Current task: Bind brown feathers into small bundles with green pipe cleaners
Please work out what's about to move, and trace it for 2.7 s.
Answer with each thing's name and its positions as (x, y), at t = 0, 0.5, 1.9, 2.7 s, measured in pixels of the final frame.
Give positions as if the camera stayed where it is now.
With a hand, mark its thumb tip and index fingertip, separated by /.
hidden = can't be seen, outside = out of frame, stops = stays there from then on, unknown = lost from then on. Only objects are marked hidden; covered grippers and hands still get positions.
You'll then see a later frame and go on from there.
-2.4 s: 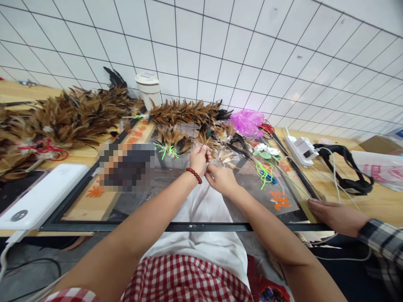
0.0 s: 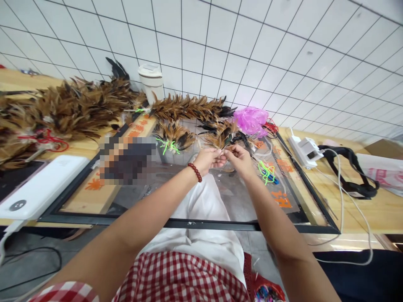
small bunch of brown feathers: (217, 141) (206, 131) (218, 137) (211, 132)
left hand: (225, 150)/(225, 155) (210, 137)/(211, 141) (222, 147)/(221, 151) (216, 139)/(216, 144)
right hand: (225, 152)/(226, 153) (231, 157)/(226, 154) (234, 146)/(234, 149) (217, 159)/(218, 160)

